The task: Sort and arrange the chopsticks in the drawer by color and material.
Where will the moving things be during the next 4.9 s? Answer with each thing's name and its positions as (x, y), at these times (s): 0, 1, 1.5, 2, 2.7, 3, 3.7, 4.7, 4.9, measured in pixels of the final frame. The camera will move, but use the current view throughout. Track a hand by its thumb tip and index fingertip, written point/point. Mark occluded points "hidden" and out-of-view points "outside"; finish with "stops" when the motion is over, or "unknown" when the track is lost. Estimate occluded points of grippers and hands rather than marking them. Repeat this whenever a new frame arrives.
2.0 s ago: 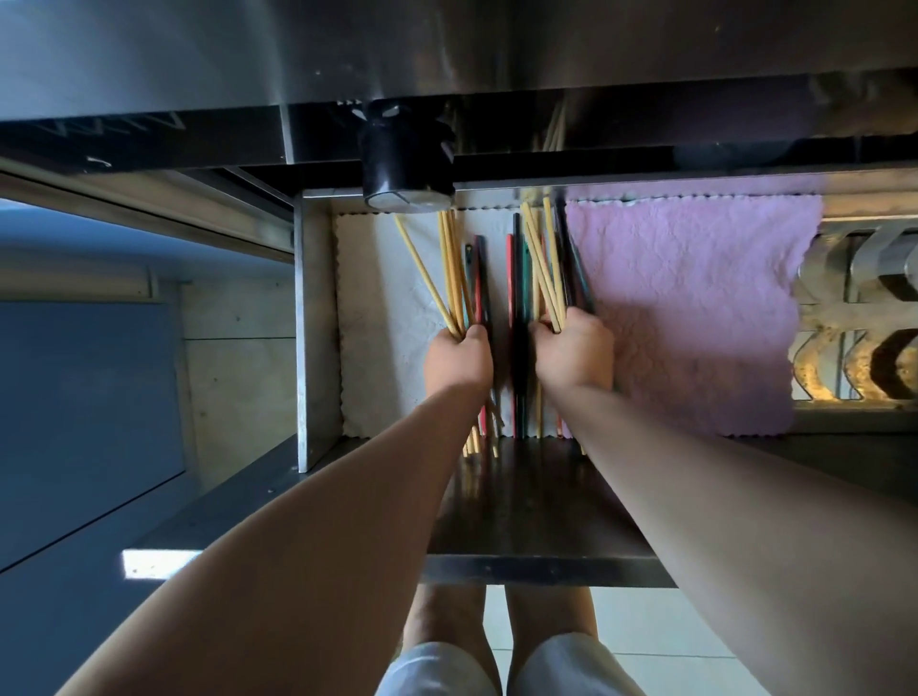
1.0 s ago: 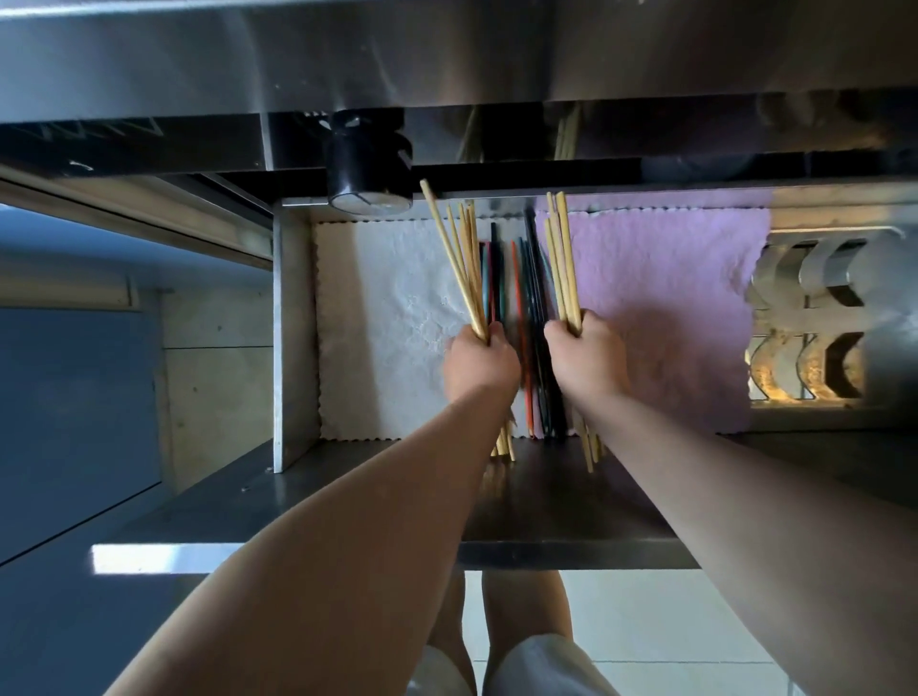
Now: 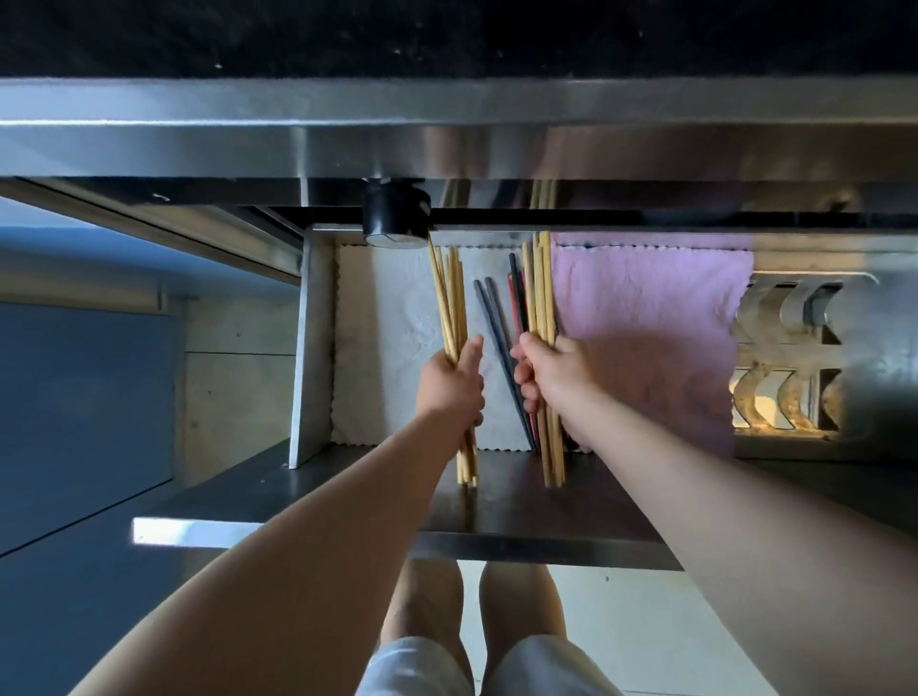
bunch of wooden chopsticks: (459, 362) (363, 349) (347, 342) stops
bunch of wooden chopsticks: (545, 356) (433, 348) (384, 341) (384, 345) (388, 344) (388, 344) (392, 344) (379, 341) (375, 341)
left hand: (474, 333)/(480, 362) (366, 332)/(363, 345) (375, 378)/(346, 326) (369, 405)/(354, 344) (373, 406)/(389, 337) (367, 409)/(384, 343) (381, 386)/(390, 342) (357, 403)/(368, 397) (358, 402)/(368, 395)
right hand: (524, 333)/(514, 355) (408, 337)/(409, 348) (410, 345)/(413, 328) (414, 362)/(410, 345) (426, 364)/(406, 349) (414, 366)/(404, 350) (421, 358)/(406, 344) (400, 338)/(406, 338) (410, 336)/(411, 336)

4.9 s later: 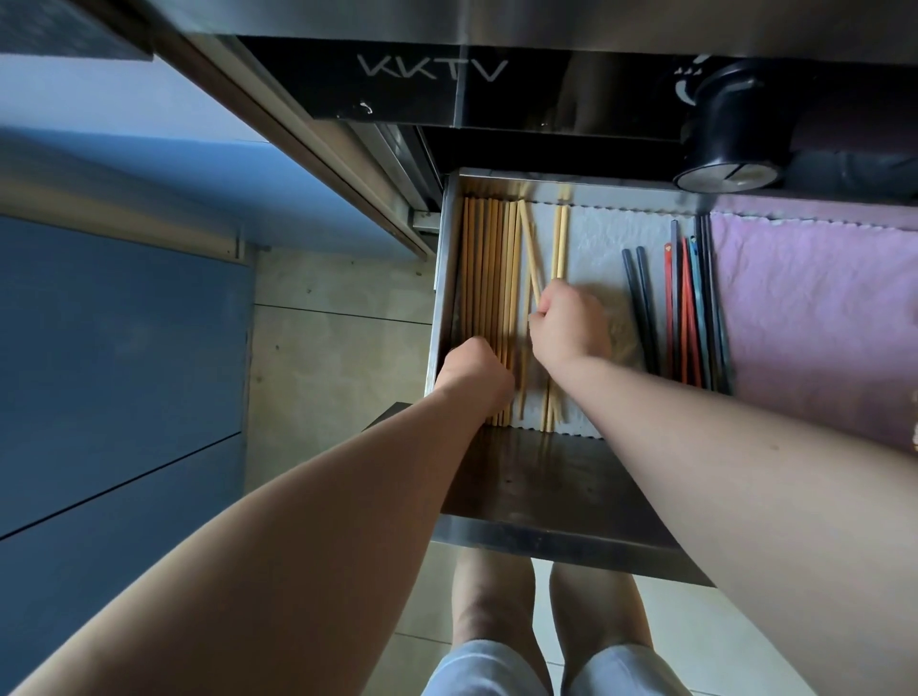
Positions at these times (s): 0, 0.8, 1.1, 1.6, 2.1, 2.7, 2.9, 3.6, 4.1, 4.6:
bunch of wooden chopsticks: (509, 310) (521, 313) (530, 314) (515, 313) (518, 313) (513, 313) stops
short wooden chopstick: (542, 307) (568, 316) (602, 326) (553, 322) (541, 323) (534, 328) stops
pair of black chopsticks: hidden hidden hidden hidden hidden hidden hidden hidden (717, 332) (687, 329)
bunch of dark green and blue chopsticks: (645, 333) (645, 333) (645, 333) (645, 333) (645, 333) (645, 333) (645, 333) (645, 333) (651, 343) (668, 337)
left hand: (489, 376)/(495, 369) (506, 366)/(522, 326) (533, 368)/(584, 312) (495, 373)/(526, 305) (486, 380)/(537, 316) (488, 383)/(514, 311) (490, 389)/(506, 320) (639, 375)/(630, 353) (647, 362)/(635, 353) (671, 351)/(672, 355)
right hand: (546, 307)/(547, 307) (562, 298)/(572, 315) (595, 307)/(601, 323) (552, 324)/(547, 339) (543, 320)/(542, 333) (555, 341)/(543, 355) (547, 347)/(537, 350) (705, 372)/(688, 352) (752, 372)/(743, 358) (720, 351)/(714, 346)

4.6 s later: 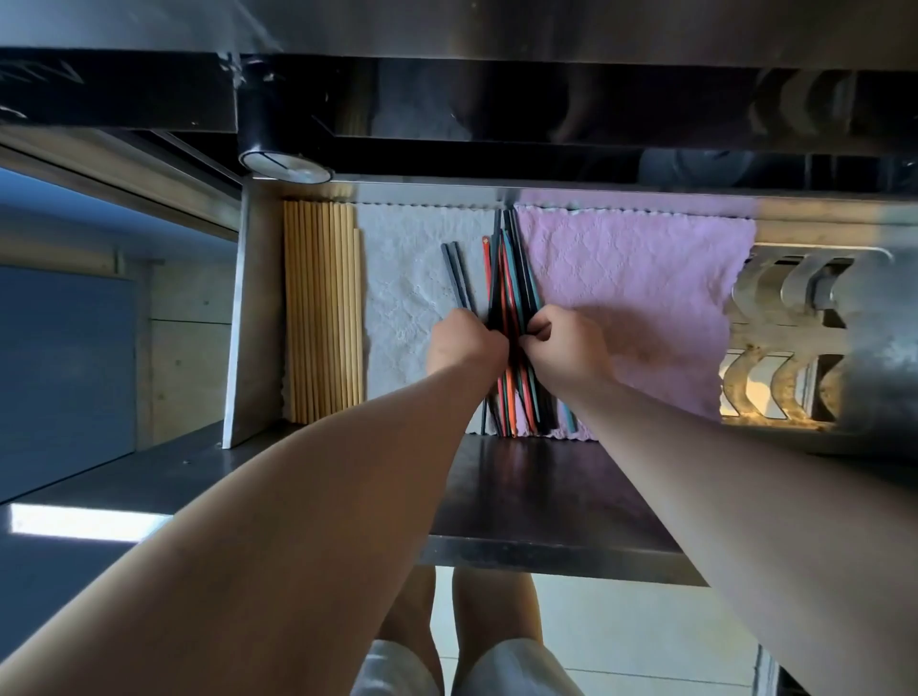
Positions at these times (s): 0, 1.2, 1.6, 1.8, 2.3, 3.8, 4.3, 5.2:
pair of black chopsticks: (496, 319) (519, 316) (505, 308) (506, 308) (508, 309) (495, 314) (433, 323) (496, 320)
pair of black chopsticks: (532, 319) (584, 332) (567, 324) (569, 325) (574, 327) (561, 321) (550, 320) (573, 319)
bunch of dark green and blue chopsticks: (472, 330) (472, 330) (472, 330) (472, 330) (472, 330) (472, 330) (472, 330) (524, 324)
red and orange chopsticks: (506, 333) (506, 333) (506, 333) (506, 333) (506, 333) (506, 333) (506, 333) (545, 330)
left hand: (486, 341)/(485, 345) (529, 318)/(539, 312) (517, 312)/(510, 314) (523, 314)/(514, 315) (516, 318)/(512, 306) (499, 314)/(501, 327) (433, 317)/(447, 313) (499, 313)/(519, 318)
right hand: (530, 338)/(526, 334) (585, 325)/(576, 337) (568, 317)/(561, 322) (570, 319)/(561, 326) (574, 326)/(564, 335) (548, 320)/(546, 327) (543, 316)/(549, 328) (568, 317)/(578, 335)

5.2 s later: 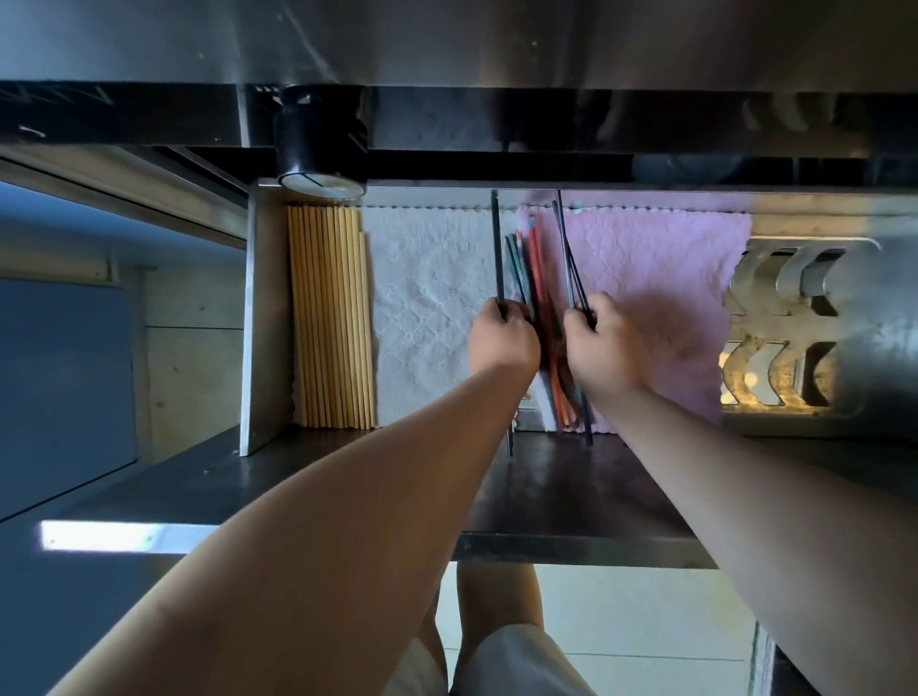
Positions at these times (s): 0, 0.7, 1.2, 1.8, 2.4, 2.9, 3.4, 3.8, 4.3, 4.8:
pair of black chopsticks: (503, 319) (421, 332) (386, 320) (388, 317) stops
pair of black chopsticks: (579, 316) (501, 325) (441, 319) (402, 316) (393, 317) stops
red and orange chopsticks: (551, 327) (576, 311) stops
left hand: (508, 312)/(527, 316) (413, 327)/(436, 316) (380, 340)/(376, 299) (359, 362)/(380, 291) (347, 369)/(374, 297) (406, 361)/(427, 318) (536, 338)/(524, 328) (552, 340)/(529, 332) (518, 351)/(525, 340) (528, 342)/(536, 343)
right hand: (575, 314)/(586, 332) (495, 308)/(469, 312) (423, 317)/(427, 299) (413, 324)/(406, 306) (397, 332)/(391, 311) (473, 332)/(460, 311) (581, 347)/(570, 331) stops

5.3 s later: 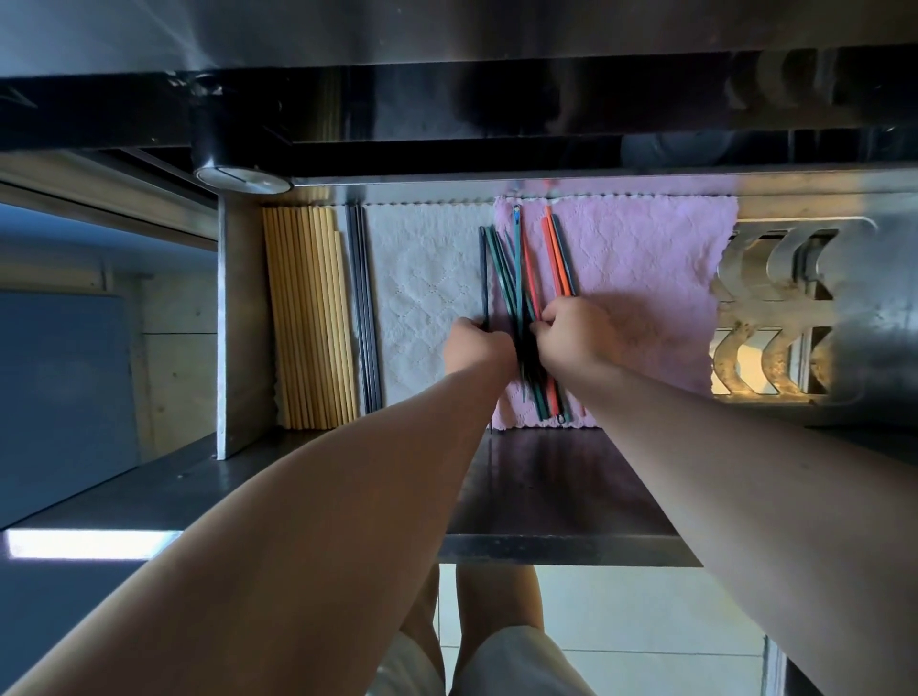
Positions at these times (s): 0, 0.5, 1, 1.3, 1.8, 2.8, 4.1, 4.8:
few teal and gray chopsticks: hidden hidden (536, 316) (536, 317) (551, 314) (581, 303) (614, 316) (601, 314)
red and orange chopsticks: (554, 310) (573, 310) stops
left hand: (490, 341)/(488, 328) (522, 329)/(514, 330) (518, 328)/(514, 329) (514, 329)/(511, 336) (514, 329)/(499, 340) (514, 321)/(506, 329) (504, 327)/(515, 334) (488, 317)/(498, 329)
right hand: (539, 320)/(543, 331) (575, 317)/(573, 319) (559, 317)/(552, 319) (540, 325)/(535, 323) (556, 311)/(556, 318) (579, 291)/(584, 301) (595, 310)/(594, 314) (579, 305)/(585, 322)

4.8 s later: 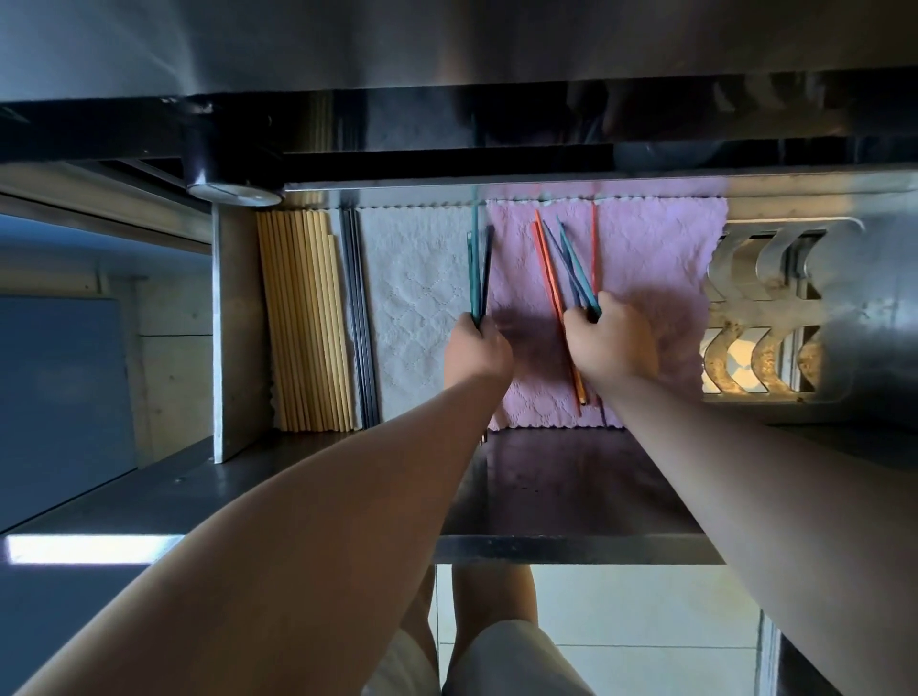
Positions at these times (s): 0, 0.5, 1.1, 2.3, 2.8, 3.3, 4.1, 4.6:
bunch of dark green and blue chopsticks: (479, 323) (393, 331) (379, 324) (394, 326) stops
few teal and gray chopsticks: (592, 316) (481, 322) (433, 321) (446, 320) (438, 318) (428, 322) (415, 322) (412, 325)
left hand: (482, 319)/(492, 331) (396, 331)/(413, 325) (378, 355)/(381, 341) (392, 359)/(402, 336) (380, 358)/(394, 325) (372, 358)/(387, 322) (365, 369)/(400, 311) (358, 376)/(392, 313)
right hand: (571, 307)/(578, 324) (459, 298)/(453, 331) (420, 317)/(429, 336) (436, 319)/(445, 337) (429, 317)/(447, 330) (421, 314)/(437, 314) (420, 315)/(423, 317) (410, 329)/(414, 336)

